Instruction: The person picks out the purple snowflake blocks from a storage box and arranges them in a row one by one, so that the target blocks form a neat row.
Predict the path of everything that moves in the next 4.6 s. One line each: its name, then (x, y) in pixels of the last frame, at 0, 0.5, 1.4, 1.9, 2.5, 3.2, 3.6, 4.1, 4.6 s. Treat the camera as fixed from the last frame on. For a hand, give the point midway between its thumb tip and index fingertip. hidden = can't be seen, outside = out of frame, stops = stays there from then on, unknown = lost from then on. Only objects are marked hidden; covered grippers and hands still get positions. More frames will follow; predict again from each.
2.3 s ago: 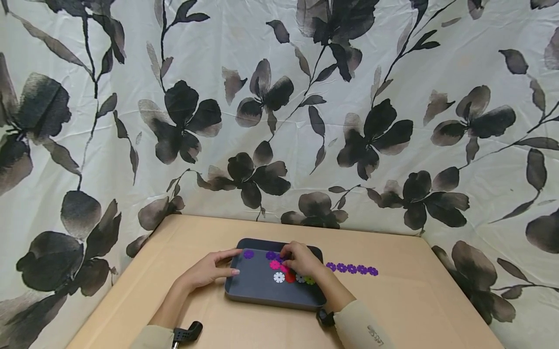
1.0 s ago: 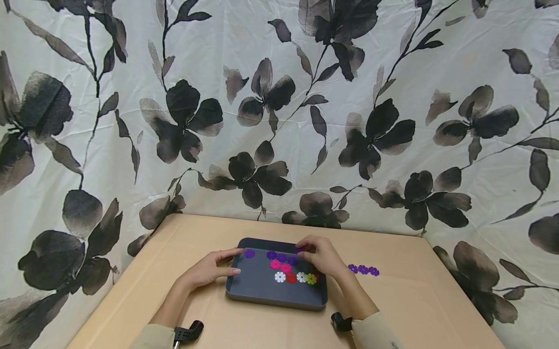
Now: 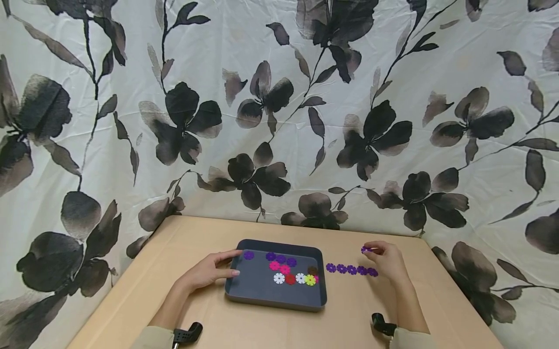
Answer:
purple snowflake block: (365, 250) (377, 261) (384, 271) stops
right hand: (364, 250) (376, 264) (383, 274) (374, 251) (325, 241) (291, 255) (288, 259) (287, 261) (287, 263)

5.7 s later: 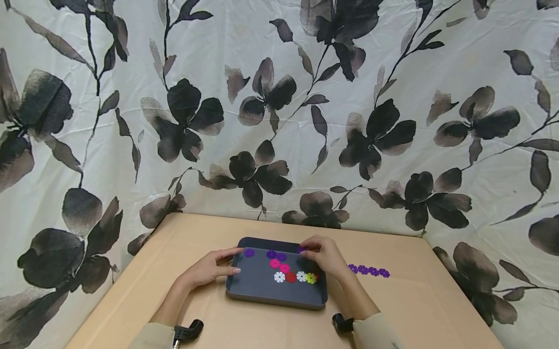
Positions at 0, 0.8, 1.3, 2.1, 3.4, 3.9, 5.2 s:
purple snowflake block: (303, 250) (355, 240) (377, 249) (395, 270) stops
right hand: (299, 252) (354, 241) (377, 248) (396, 272) (341, 238) (298, 243) (281, 262)

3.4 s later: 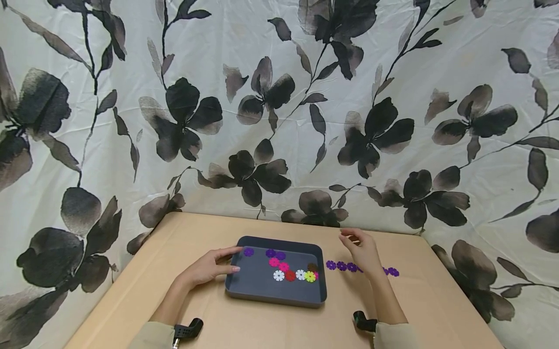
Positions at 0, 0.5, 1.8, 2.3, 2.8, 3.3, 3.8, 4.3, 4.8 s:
purple snowflake block: (280, 255) (280, 255) (281, 256) (284, 260) (288, 256) (317, 246) (353, 237) (378, 244) (396, 252)
right hand: (340, 236) (297, 241) (280, 261) (280, 263) (283, 256) (313, 246) (352, 238) (378, 244) (395, 252)

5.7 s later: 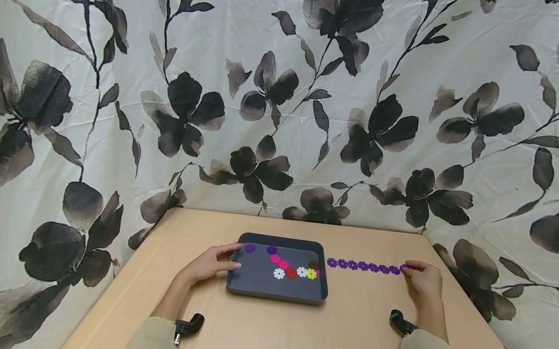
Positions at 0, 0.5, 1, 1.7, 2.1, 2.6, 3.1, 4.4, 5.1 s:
purple snowflake block: (272, 250) (272, 250) (272, 250) (272, 250) (272, 250) (272, 250) (271, 251) (266, 255) (283, 243)
right hand: (407, 268) (408, 271) (394, 241) (317, 234) (291, 238) (272, 248) (269, 254) (263, 256) (280, 243)

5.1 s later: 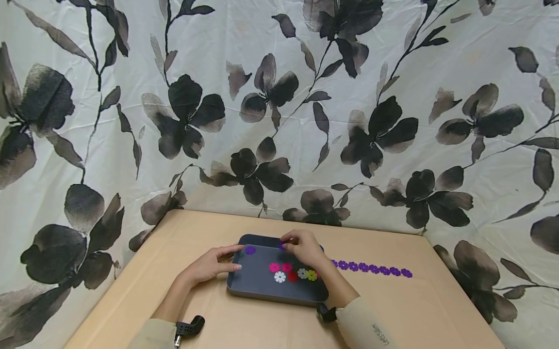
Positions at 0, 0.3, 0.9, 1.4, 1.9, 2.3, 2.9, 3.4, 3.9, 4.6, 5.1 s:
purple snowflake block: (283, 244) (307, 239) (347, 239) (398, 245) (417, 268) (417, 272) stops
right hand: (280, 245) (306, 240) (349, 240) (400, 245) (420, 267) (420, 272) (403, 248) (347, 234) (309, 232) (264, 243) (248, 254)

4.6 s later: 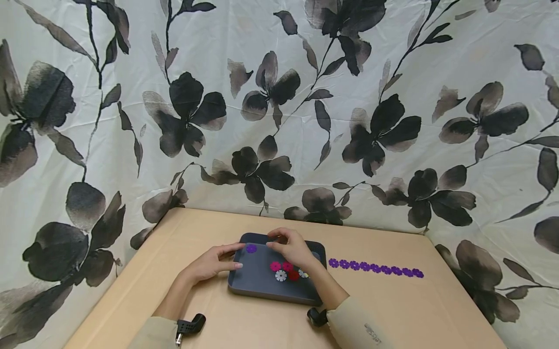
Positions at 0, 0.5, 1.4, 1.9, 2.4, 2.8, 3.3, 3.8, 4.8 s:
purple snowflake block: (252, 248) (252, 248) (260, 259) (260, 262) (263, 261) (288, 249) (345, 228) (399, 235) (429, 264)
right hand: (265, 242) (249, 253) (253, 262) (255, 266) (258, 263) (282, 248) (343, 228) (398, 233) (432, 263)

